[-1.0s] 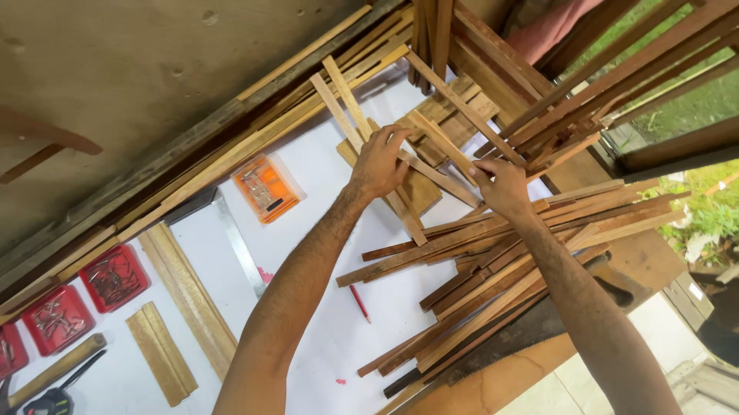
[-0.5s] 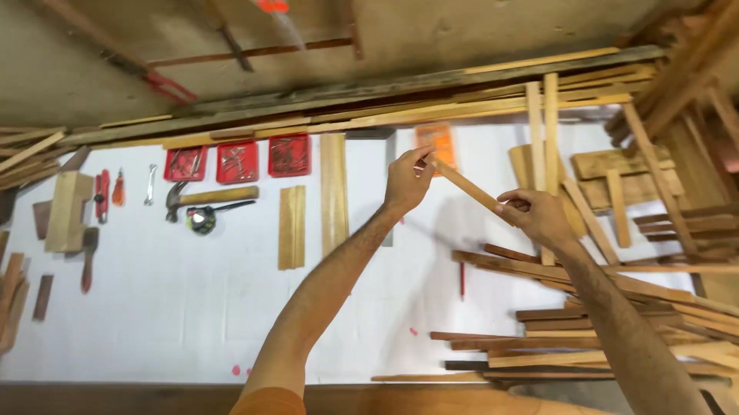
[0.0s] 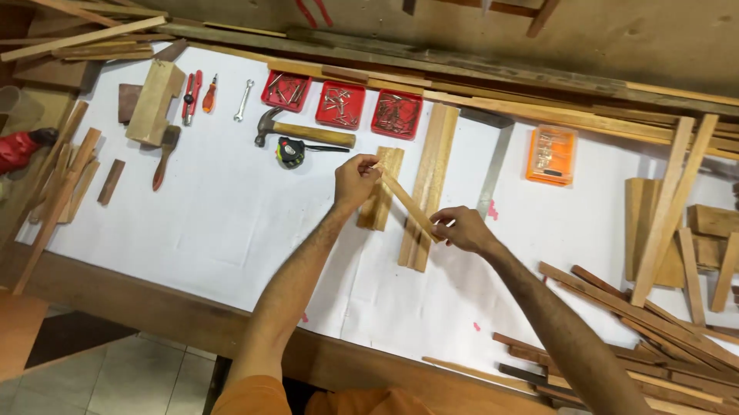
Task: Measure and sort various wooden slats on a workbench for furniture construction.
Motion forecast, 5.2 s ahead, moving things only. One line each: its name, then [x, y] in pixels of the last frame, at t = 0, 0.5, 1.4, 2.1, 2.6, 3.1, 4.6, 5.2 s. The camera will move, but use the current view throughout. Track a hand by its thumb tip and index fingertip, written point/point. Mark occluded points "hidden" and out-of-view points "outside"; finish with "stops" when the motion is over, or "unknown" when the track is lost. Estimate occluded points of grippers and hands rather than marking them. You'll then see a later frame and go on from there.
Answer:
short light wooden slat: [408, 203] [294, 189] [279, 172] [281, 174] [276, 175] [282, 172] [324, 180] [321, 182]
black and green tape measure: [290, 152] [290, 152] [292, 135] [264, 155] [318, 179] [320, 177] [317, 176] [338, 178]
left hand: [381, 168]/[376, 159] [261, 171]/[258, 167] [249, 151]/[247, 146] [252, 151]/[256, 155] [245, 155]/[247, 159] [255, 157]/[251, 161] [273, 171]/[267, 167] [322, 183]/[314, 167]
right hand: [433, 227]/[431, 221] [325, 200]/[329, 197] [285, 152]/[289, 119] [256, 160]/[262, 148] [304, 180]/[318, 179] [308, 189]/[319, 176] [303, 186]/[317, 176] [328, 176]/[337, 161]

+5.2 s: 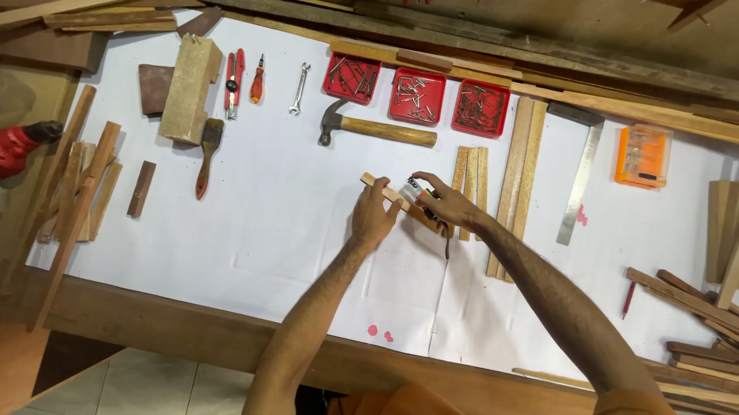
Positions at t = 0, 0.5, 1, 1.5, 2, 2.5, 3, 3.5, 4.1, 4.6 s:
short light wooden slat: [401, 202] [423, 191] [451, 190] [449, 187] [453, 187] [456, 190] [463, 193] [462, 192] [468, 193] [458, 193]
black and green tape measure: [425, 198] [486, 197] [481, 197] [480, 202] [481, 200] [522, 200] [545, 217] [546, 220] [577, 212] [607, 207]
left hand: [401, 203]/[388, 183] [432, 205]/[424, 179] [454, 202]/[452, 176] [460, 209]/[463, 182] [463, 203]/[460, 171] [482, 205]/[468, 167] [480, 201]/[472, 170] [482, 202]/[469, 170] [503, 196]/[495, 171] [577, 222]/[586, 203]
right hand: [418, 198]/[417, 175] [477, 195]/[481, 187] [467, 196]/[484, 185] [466, 200]/[485, 181] [469, 198]/[485, 182] [508, 202]/[523, 192] [529, 220]/[550, 207] [529, 225]/[547, 209] [560, 220]/[585, 196] [591, 217]/[609, 188]

